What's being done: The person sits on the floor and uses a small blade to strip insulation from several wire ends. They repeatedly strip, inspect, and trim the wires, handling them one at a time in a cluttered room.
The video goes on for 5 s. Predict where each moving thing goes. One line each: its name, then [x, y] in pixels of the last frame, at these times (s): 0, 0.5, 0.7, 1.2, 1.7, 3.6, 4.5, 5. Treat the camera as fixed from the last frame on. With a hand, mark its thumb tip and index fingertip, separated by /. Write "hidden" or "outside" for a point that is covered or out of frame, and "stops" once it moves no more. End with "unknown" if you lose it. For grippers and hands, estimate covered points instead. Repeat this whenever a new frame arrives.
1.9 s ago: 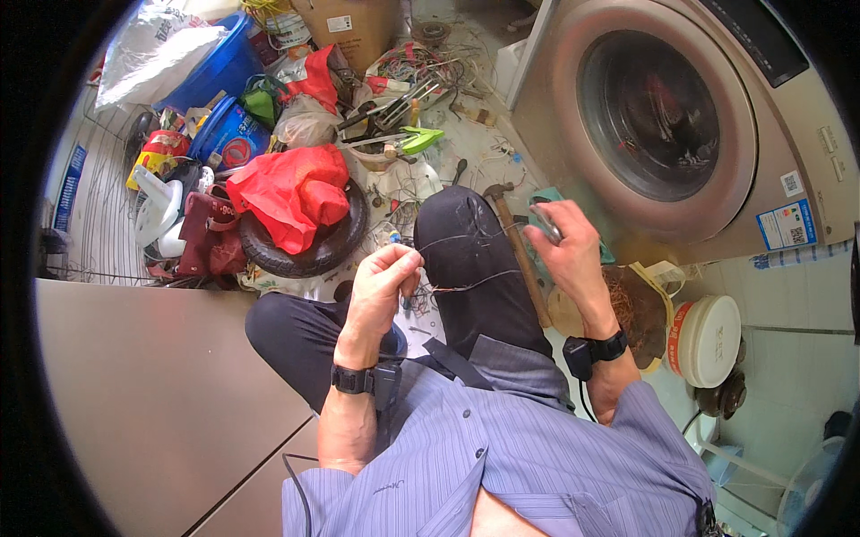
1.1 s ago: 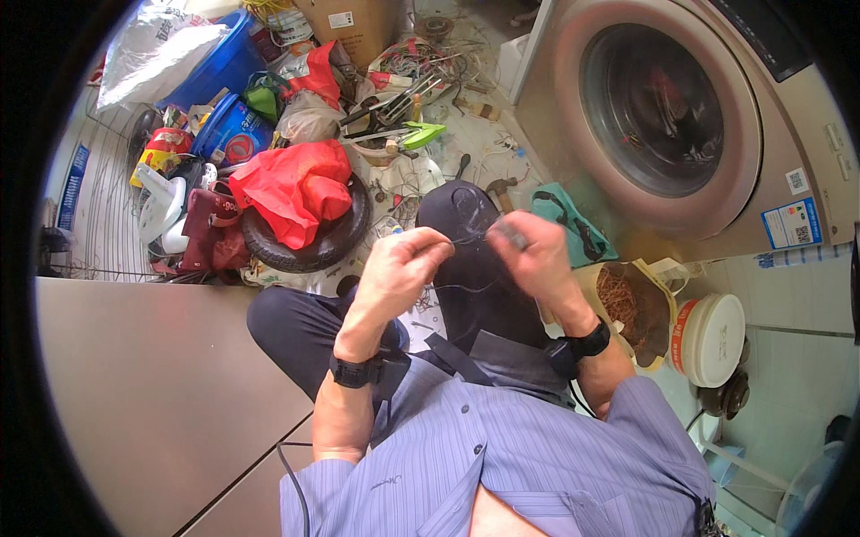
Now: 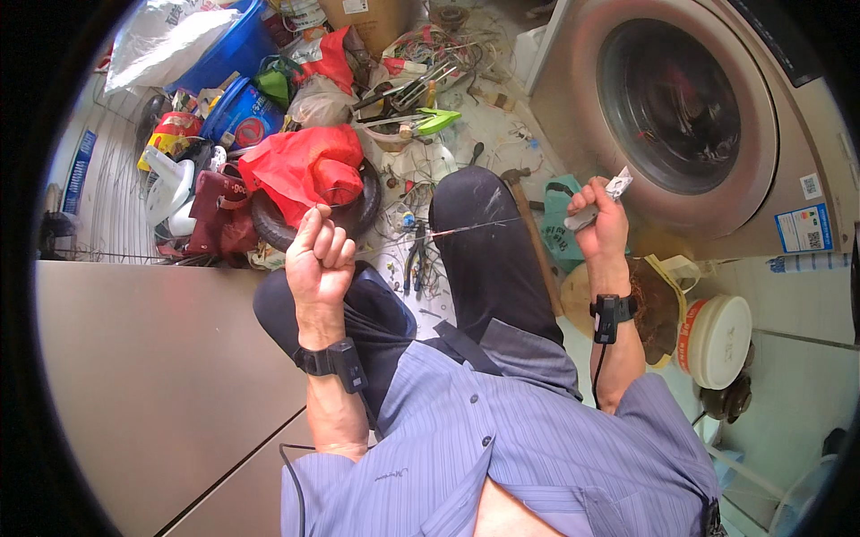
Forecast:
small metal utility knife: [599, 201] [606, 197] [611, 187] [598, 167] [488, 147] [434, 215] [439, 248] [455, 267]
thin black-sheathed copper wire: [441, 232] [446, 225] [455, 219] [461, 216] [433, 187] [410, 221] [406, 235] [402, 235]
left hand: [310, 211]/[323, 210] [291, 212]/[303, 207] [324, 184]/[351, 174] [443, 233]/[440, 232] [404, 210]/[429, 220] [393, 212]/[400, 221] [377, 205]/[387, 212] [351, 186]/[361, 190]
right hand: [596, 179]/[595, 182] [602, 174]/[599, 176] [610, 163]/[606, 165] [593, 144]/[588, 144] [486, 110]/[455, 123] [419, 232]/[424, 235] [423, 252]/[433, 257] [438, 270]/[450, 276]

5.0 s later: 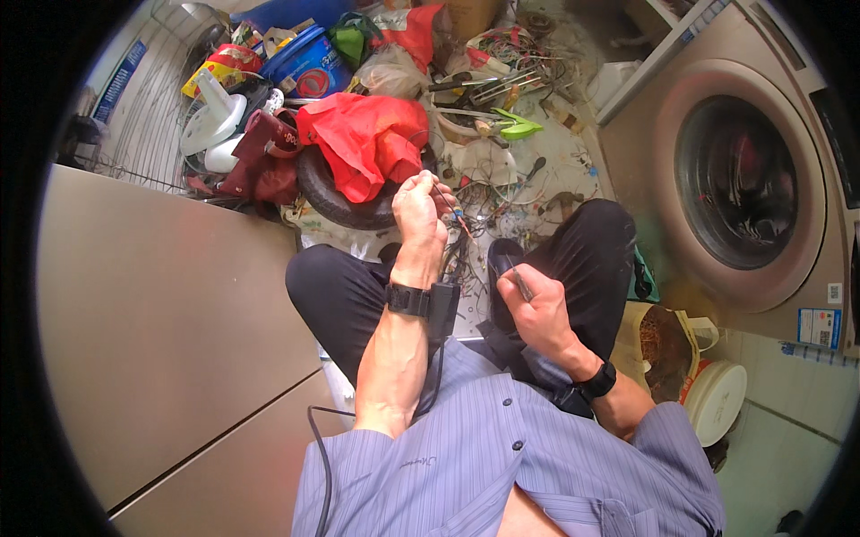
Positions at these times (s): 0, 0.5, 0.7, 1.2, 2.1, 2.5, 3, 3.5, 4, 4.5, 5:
small metal utility knife: [520, 282] [559, 309] [569, 332] [604, 367] [584, 281] [604, 239] [507, 207] [522, 179] [532, 177] [521, 178] [520, 205]
thin black-sheathed copper wire: [470, 235] [484, 232] [478, 232] [477, 241] [423, 216] [445, 193] [461, 185] [489, 174] [494, 199] [491, 213] [492, 227]
left hand: [423, 169]/[433, 176] [406, 132]/[413, 140] [387, 121]/[394, 128] [330, 111]/[336, 117] [333, 63]/[344, 72] [379, 41]/[394, 51] [395, 33]/[413, 41] [434, 110]/[454, 113] [493, 213]/[493, 201] [489, 225]/[496, 228] [487, 210]/[498, 219]
right hand: [503, 281]/[512, 290] [538, 306]/[541, 310] [547, 324]/[552, 327] [589, 360]/[592, 362] [591, 289]/[588, 277] [594, 250]/[597, 228] [477, 221]/[472, 205] [483, 197]/[485, 188] [499, 172]/[498, 178] [498, 203]/[494, 203] [505, 222]/[511, 235]

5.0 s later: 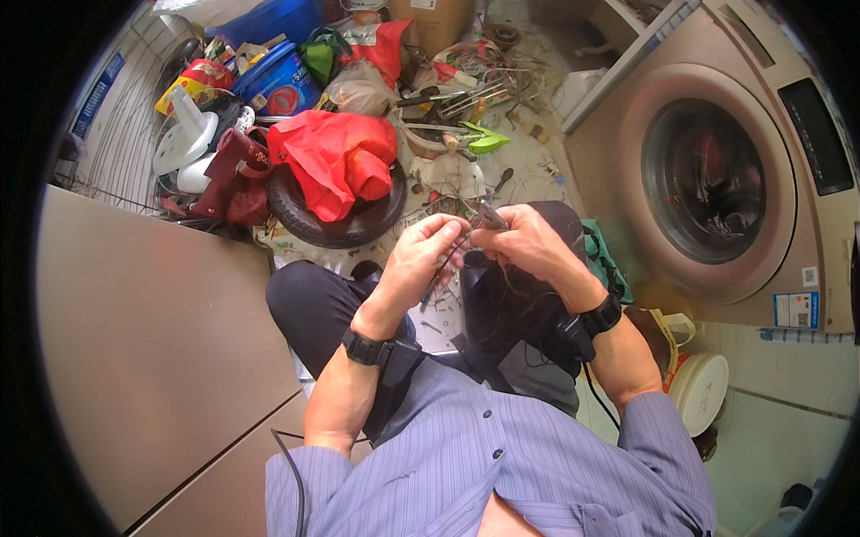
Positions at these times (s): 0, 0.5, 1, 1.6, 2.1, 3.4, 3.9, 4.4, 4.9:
small metal utility knife: [490, 217] [485, 233] [484, 234] [503, 247] [491, 237] [492, 246] [506, 272] [509, 273] [523, 309]
thin black-sheathed copper wire: [464, 240] [477, 265] [457, 237] [450, 244] [435, 225] [458, 230] [451, 238] [452, 235] [399, 207]
left hand: [458, 225]/[469, 232] [471, 242]/[481, 237] [440, 211]/[448, 212] [401, 191]/[410, 193] [414, 194]/[421, 197] [421, 160]/[429, 166] [410, 157]/[416, 161] [411, 146]/[418, 150] [379, 156]/[391, 154]
right hand: [476, 235]/[483, 248] [467, 256]/[473, 267] [467, 251]/[468, 259] [480, 257]/[481, 263] [462, 243]/[454, 254] [481, 247]/[484, 245] [488, 277]/[488, 275] [488, 287]/[485, 285] [500, 305]/[495, 296]

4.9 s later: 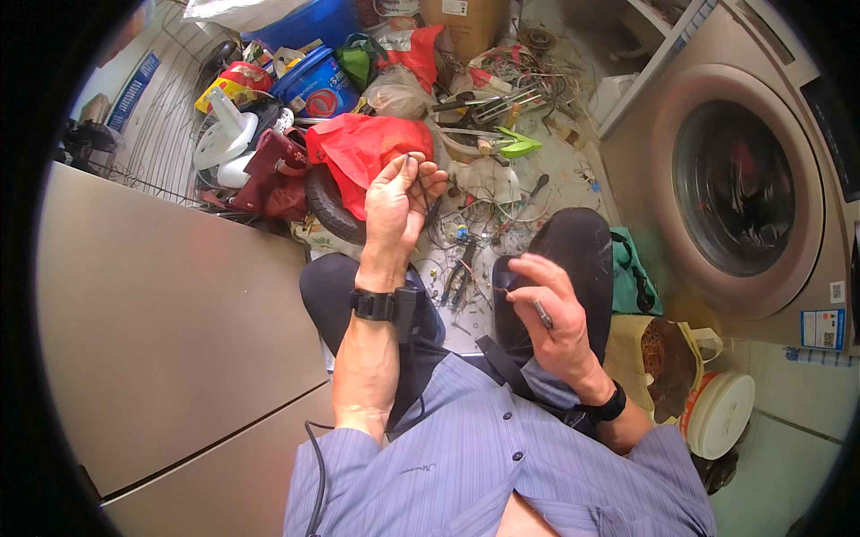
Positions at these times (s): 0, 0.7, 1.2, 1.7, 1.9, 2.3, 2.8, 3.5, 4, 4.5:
small metal utility knife: [542, 313] [479, 211] [523, 148] [507, 165] [509, 178] [518, 174] [515, 178] [546, 162] [528, 170] [492, 213]
thin black-sheathed copper wire: [427, 208] [457, 203] [487, 195] [478, 196] [474, 200] [486, 210] [480, 210] [494, 207] [462, 206] [431, 205]
left hand: [408, 158]/[420, 157] [456, 181]/[463, 178] [475, 211]/[484, 215] [459, 209]/[476, 216] [450, 208]/[464, 217] [458, 215]/[472, 222] [458, 219]/[466, 224] [471, 225]/[488, 230] [452, 209]/[465, 207] [411, 194]/[420, 187]
right hand: [520, 307]/[515, 297] [459, 220]/[461, 214] [498, 161]/[497, 167] [488, 176]/[481, 174] [493, 190]/[494, 196] [505, 189]/[504, 199] [500, 191]/[496, 201] [524, 154]/[519, 163] [505, 175]/[496, 174] [473, 229]/[472, 232]

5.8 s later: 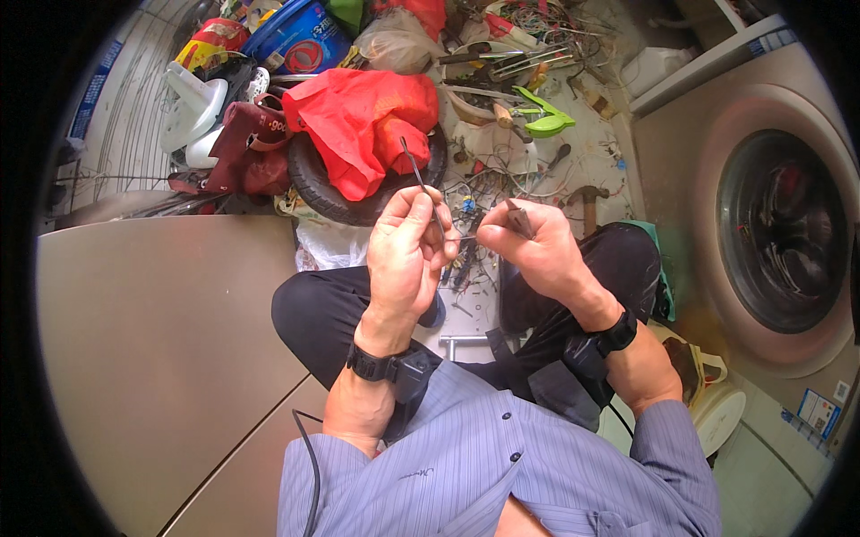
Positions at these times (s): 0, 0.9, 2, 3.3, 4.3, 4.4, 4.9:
small metal utility knife: [520, 220] [503, 224] [536, 189] [530, 194] [516, 218] [522, 209] [568, 169]
thin black-sheathed copper wire: [435, 215] [464, 220] [489, 212] [492, 214] [476, 214] [482, 217] [468, 188]
left hand: [418, 194]/[434, 195] [457, 213]/[463, 203] [477, 223]/[481, 231] [479, 234]/[489, 232] [458, 210]/[472, 208] [472, 223]/[475, 205] [398, 207]/[422, 204]
right hand: [483, 232]/[484, 236] [478, 239]/[476, 231] [505, 196]/[499, 208] [509, 196]/[505, 201] [491, 227]/[490, 233] [488, 231]/[490, 235] [545, 179]/[541, 184]

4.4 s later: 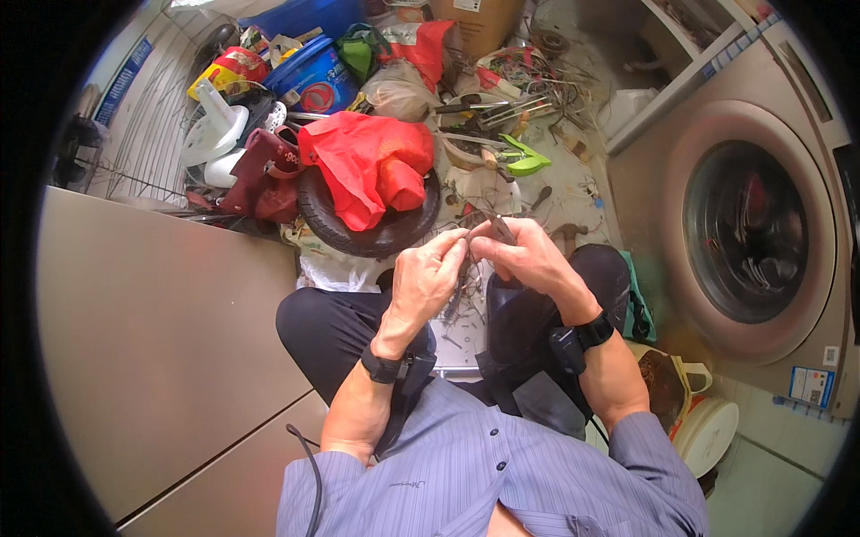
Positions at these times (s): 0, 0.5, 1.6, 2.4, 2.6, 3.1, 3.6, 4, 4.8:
small metal utility knife: [503, 230] [541, 198] [521, 212] [519, 208] [505, 225] [532, 206] [581, 180] [503, 215] [493, 203]
thin black-sheathed copper wire: [469, 238] [458, 212] [429, 216] [467, 229] [469, 233] [482, 236] [410, 225] [421, 236] [447, 221]
left hand: [461, 243]/[464, 229] [401, 222]/[421, 221] [406, 230]/[432, 229] [432, 257]/[441, 250] [457, 260]/[464, 249] [460, 263]/[466, 273] [342, 202]/[360, 209] [371, 176]/[394, 183] [409, 186]/[428, 180]
right hand: [474, 247]/[476, 253] [522, 207]/[519, 212] [495, 222]/[501, 212] [494, 219]/[496, 228] [486, 222]/[486, 211] [519, 198]/[516, 200] [561, 177]/[555, 180] [489, 232]/[472, 215] [461, 216]/[463, 228]

